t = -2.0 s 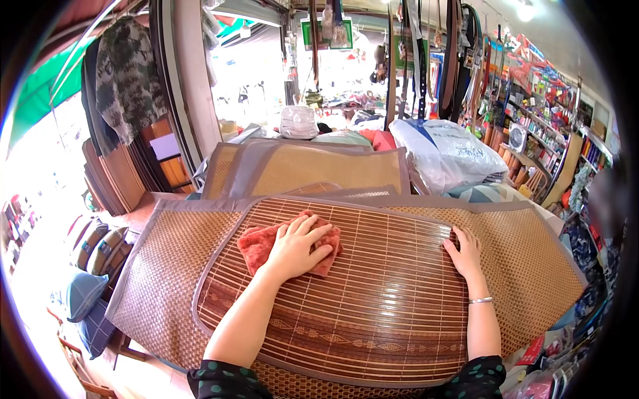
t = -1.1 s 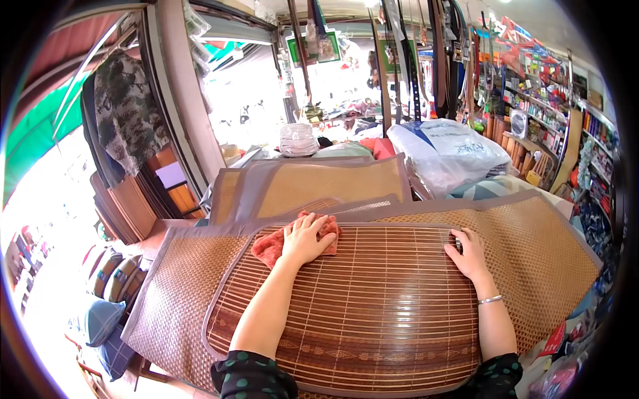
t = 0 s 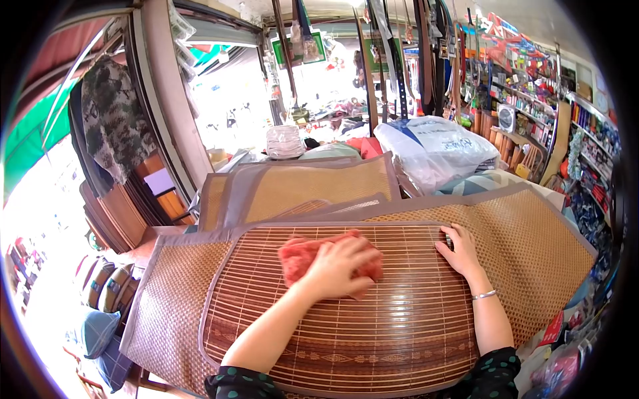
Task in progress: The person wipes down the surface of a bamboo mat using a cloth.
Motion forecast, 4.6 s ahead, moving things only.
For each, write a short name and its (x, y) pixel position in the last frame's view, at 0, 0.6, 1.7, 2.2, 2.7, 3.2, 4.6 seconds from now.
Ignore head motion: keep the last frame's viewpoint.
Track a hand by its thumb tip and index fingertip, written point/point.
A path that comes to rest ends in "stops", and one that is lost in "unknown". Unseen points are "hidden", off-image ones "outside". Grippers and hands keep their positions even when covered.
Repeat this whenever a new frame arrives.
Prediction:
red cloth: (329, 260) (278, 249) (364, 288) (287, 253) (320, 260) (343, 276) (306, 260)
left hand: (367, 283)/(376, 252) (319, 249)/(309, 224) (395, 324)/(417, 293) (328, 259)/(319, 230) (361, 279)/(364, 246) (380, 304)/(393, 270) (359, 283)/(363, 251)

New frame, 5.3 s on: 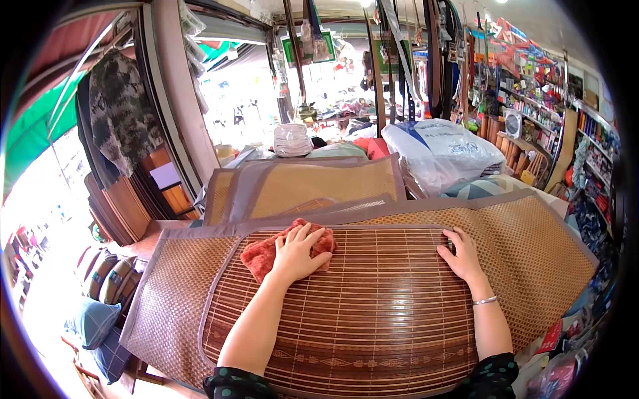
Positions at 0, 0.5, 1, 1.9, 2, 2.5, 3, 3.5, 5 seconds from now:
red cloth: (288, 250) (339, 267) (350, 277) (367, 291) (369, 292) (310, 257) (327, 264) (368, 289) (342, 275)
left hand: (330, 258)/(326, 230) (375, 296)/(387, 263) (383, 311)/(402, 280) (393, 334)/(419, 305) (392, 338)/(420, 308) (351, 277)/(353, 246) (365, 286)/(369, 252) (392, 334)/(414, 303) (376, 304)/(388, 270)

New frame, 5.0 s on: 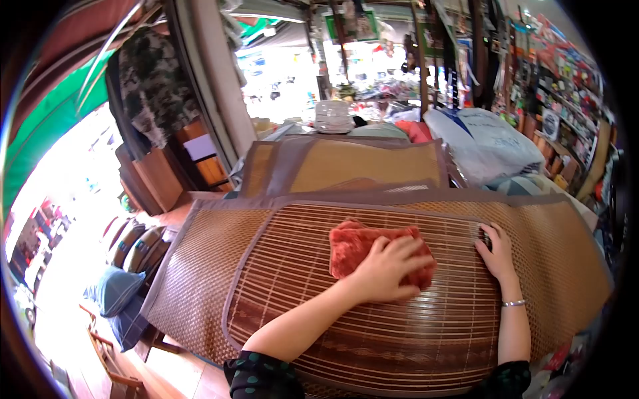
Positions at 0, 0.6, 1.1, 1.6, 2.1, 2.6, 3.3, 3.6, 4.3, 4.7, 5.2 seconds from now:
red cloth: (380, 257) (327, 231) (374, 248) (362, 243) (348, 268) (476, 281) (477, 298) (418, 334) (392, 270) (464, 225) (447, 224)
left hand: (413, 291)/(429, 258) (369, 244)/(368, 214) (406, 279)/(419, 245) (318, 258)/(314, 221) (309, 257)/(306, 236) (309, 256)/(305, 235) (295, 250)/(287, 234) (298, 254)/(292, 236) (341, 226)/(340, 211) (341, 225)/(341, 208) (337, 230)/(338, 212)
right hand: (477, 244)/(484, 226) (476, 243)/(484, 226) (475, 243)/(484, 228) (456, 257)/(456, 219) (348, 307)/(350, 280) (467, 307)/(476, 295) (472, 330)/(478, 319) (427, 363)/(434, 349) (385, 286)/(396, 271) (449, 236)/(457, 230) (434, 234)/(443, 221)

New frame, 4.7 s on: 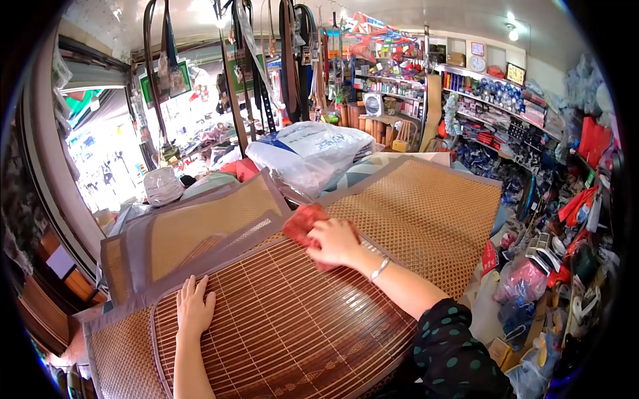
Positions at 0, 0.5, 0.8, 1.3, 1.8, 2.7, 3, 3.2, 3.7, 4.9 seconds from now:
red cloth: (319, 234) (303, 242) (320, 303) (320, 241) (309, 317) (291, 286) (326, 259) (306, 304) (320, 268) (290, 280)
right hand: (311, 251)/(315, 241) (296, 257)/(298, 241) (322, 333)/(312, 310) (312, 256)/(314, 243) (311, 349)/(299, 328) (288, 307)/(282, 288) (318, 276)/(318, 258) (308, 335)/(297, 314) (313, 289)/(311, 269) (285, 302)/(284, 286)

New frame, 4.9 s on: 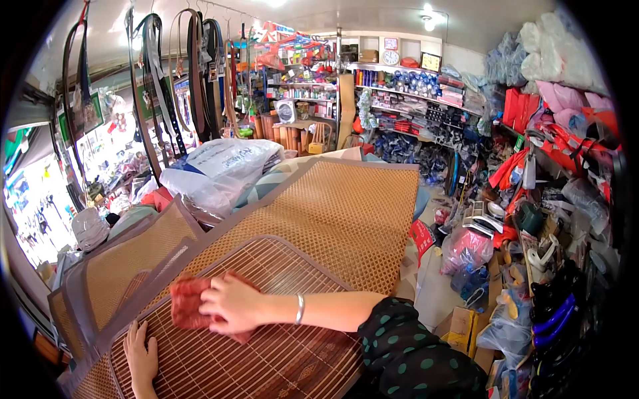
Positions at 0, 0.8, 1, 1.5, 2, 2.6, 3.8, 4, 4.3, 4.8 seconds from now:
red cloth: (214, 305) (215, 301) (240, 287) (213, 311) (246, 319) (264, 288) (226, 294) (251, 288) (236, 330) (260, 302)
right hand: (214, 328)/(210, 311) (216, 323)/(208, 305) (239, 311)/(230, 291) (216, 335)/(209, 318) (254, 347)/(239, 327) (265, 311)/(256, 290) (223, 316)/(217, 297) (251, 312)/(244, 291) (244, 360)/(227, 341) (262, 333)/(249, 309)

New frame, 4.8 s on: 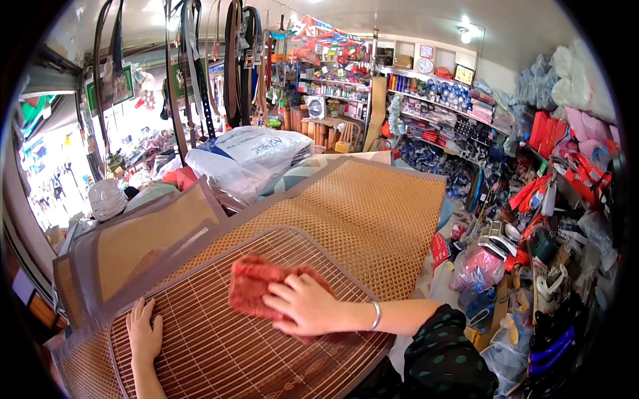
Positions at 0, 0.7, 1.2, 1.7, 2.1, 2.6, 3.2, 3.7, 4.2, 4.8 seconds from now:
red cloth: (280, 293) (286, 271) (242, 275) (233, 329) (266, 270) (252, 268) (239, 285) (239, 330) (267, 286) (270, 270)
right hand: (276, 325)/(268, 299) (275, 305)/(279, 289) (234, 282)/(247, 274) (220, 348)/(221, 330) (251, 294)/(255, 283) (237, 276)/(245, 271) (227, 297)/(227, 286) (237, 357)/(228, 342) (254, 296)/(252, 289) (255, 273)/(255, 268)

